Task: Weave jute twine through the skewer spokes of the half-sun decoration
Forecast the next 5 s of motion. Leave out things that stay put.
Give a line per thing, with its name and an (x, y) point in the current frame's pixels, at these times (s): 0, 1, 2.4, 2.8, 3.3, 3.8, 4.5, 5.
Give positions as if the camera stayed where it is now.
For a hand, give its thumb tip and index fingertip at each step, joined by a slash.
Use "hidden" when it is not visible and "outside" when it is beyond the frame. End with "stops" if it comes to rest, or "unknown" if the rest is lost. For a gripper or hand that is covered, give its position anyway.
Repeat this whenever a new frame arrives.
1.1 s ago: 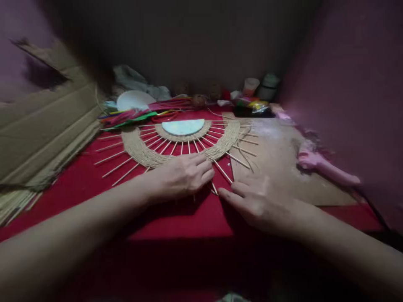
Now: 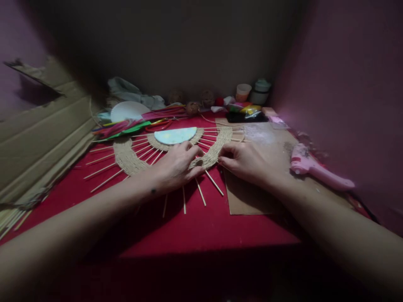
jute twine strand: (220, 159) (232, 180) (238, 179) (237, 181) (237, 155) (249, 172) (236, 134) (226, 135)
left hand: (204, 167)/(201, 159) (211, 174)/(208, 160) (217, 174)/(218, 172) (219, 174)/(220, 172) (218, 175)/(218, 172) (216, 174)/(215, 173) (215, 170)/(215, 169) (202, 161)/(201, 156)
right hand: (223, 158)/(219, 162) (247, 187)/(243, 194) (251, 184)/(251, 192) (250, 187)/(247, 195) (242, 155)/(242, 160) (256, 180)/(257, 187) (239, 136)/(237, 139) (227, 138)/(226, 142)

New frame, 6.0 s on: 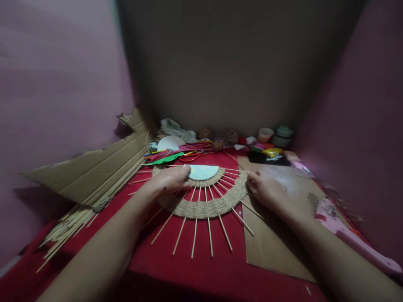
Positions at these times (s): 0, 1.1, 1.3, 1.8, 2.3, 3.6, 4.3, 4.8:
half-sun decoration with skewer spokes: (200, 190) (198, 182) (197, 183) (196, 182) (197, 182) (196, 183) stops
jute twine strand: (247, 175) (241, 185) (243, 188) (245, 200) (250, 217) (257, 206) (259, 206) (261, 220)
left hand: (191, 184)/(188, 175) (186, 162)/(189, 159) (201, 173)/(207, 169) (225, 202)/(224, 204) (236, 206)/(233, 207) (236, 208)/(232, 210) stops
right hand: (249, 180)/(249, 185) (243, 193)/(241, 196) (244, 194)/(242, 197) (254, 204)/(248, 206) (256, 216)/(254, 218) (263, 205)/(258, 206) (262, 208)/(262, 210) (264, 223)/(268, 224)

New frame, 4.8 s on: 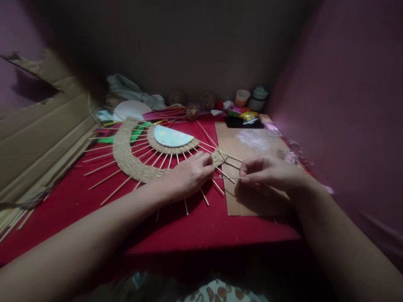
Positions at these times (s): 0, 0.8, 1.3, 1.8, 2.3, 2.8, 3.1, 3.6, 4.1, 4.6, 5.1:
jute twine strand: (239, 179) (238, 185) (235, 154) (237, 157) (236, 162) (239, 169) (239, 172) (241, 169) (235, 155) (232, 152) (238, 152)
left hand: (213, 173)/(210, 177) (210, 172)/(207, 177) (210, 172)/(206, 177) (213, 174)/(212, 173) (221, 161)/(221, 162) (220, 161)/(220, 162) (220, 161)/(221, 163) (220, 161)/(218, 162) (220, 156)/(221, 159) (227, 156)/(221, 156) (226, 150)/(226, 152)
right hand: (242, 181)/(245, 182) (242, 193)/(241, 198) (238, 155)/(236, 157) (239, 158)/(238, 161) (240, 162)/(240, 165) (242, 171)/(245, 176) (239, 176)/(246, 181) (243, 171)/(250, 176) (237, 151)/(238, 155) (233, 151)/(233, 152) (237, 157)/(233, 158)

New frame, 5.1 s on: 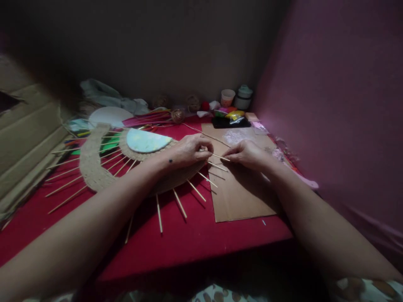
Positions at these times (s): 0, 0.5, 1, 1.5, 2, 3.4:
half-sun decoration with skewer spokes: (141, 163) (140, 162) (142, 165) (143, 166) (144, 169) (144, 171)
jute twine strand: (225, 154) (225, 165) (211, 153) (206, 163) (205, 159) (215, 197)
left hand: (211, 154)/(212, 155) (209, 153)/(214, 153) (209, 157)/(214, 159) (206, 164)/(216, 165) (208, 168)/(204, 174) (215, 216)/(224, 219)
right hand: (223, 159)/(221, 161) (231, 170)/(224, 173) (213, 160)/(210, 167) (215, 172)/(208, 176) (226, 151)/(220, 154) (212, 171)/(207, 177)

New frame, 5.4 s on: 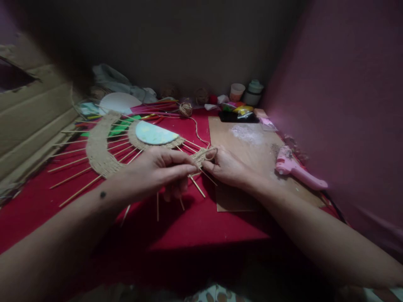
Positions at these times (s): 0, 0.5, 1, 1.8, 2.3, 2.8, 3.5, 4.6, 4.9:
half-sun decoration with skewer spokes: (147, 153) (148, 152) (145, 155) (144, 156) (148, 159) stops
jute twine strand: (199, 161) (183, 151) (174, 161) (175, 173) (175, 190) (191, 222) (190, 229) (148, 195) (143, 197)
left hand: (200, 172)/(199, 177) (186, 167)/(180, 175) (181, 169)/(172, 176) (176, 174)/(175, 181) (174, 202)/(177, 213) (180, 237)/(190, 237) (179, 246)/(192, 241) (140, 194)/(150, 187) (139, 192)/(147, 185)
right hand: (204, 163)/(206, 171) (219, 160)/(213, 155) (207, 165)/(202, 167) (191, 180)/(187, 185) (187, 180)/(187, 186) (191, 179)/(189, 184) (175, 199)/(178, 197) (182, 183)/(178, 192) (193, 180)/(179, 178)

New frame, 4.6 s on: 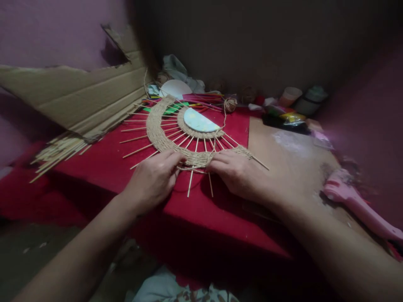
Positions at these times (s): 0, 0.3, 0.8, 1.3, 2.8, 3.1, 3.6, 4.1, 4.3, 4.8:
half-sun decoration with skewer spokes: (193, 140) (193, 140) (193, 141) (192, 141) (187, 138) (187, 140) (199, 147) (207, 147) stops
jute twine strand: (184, 169) (180, 169) (171, 164) (152, 156) (152, 189) (152, 172) (160, 162) (174, 166) stops
left hand: (179, 165)/(186, 163) (178, 163)/(185, 160) (172, 159)/(177, 153) (153, 156)/(153, 151) (150, 188)/(160, 169) (146, 170)/(155, 156) (157, 159)/(164, 157) (168, 166)/(175, 167) stops
right hand: (215, 168)/(209, 175) (225, 169)/(213, 162) (227, 169)/(212, 158) (225, 170)/(215, 165) (176, 163)/(177, 167) (177, 164)/(179, 171) (203, 173)/(203, 182) (222, 173)/(221, 178) (219, 159)/(210, 161) (197, 164)/(190, 168)

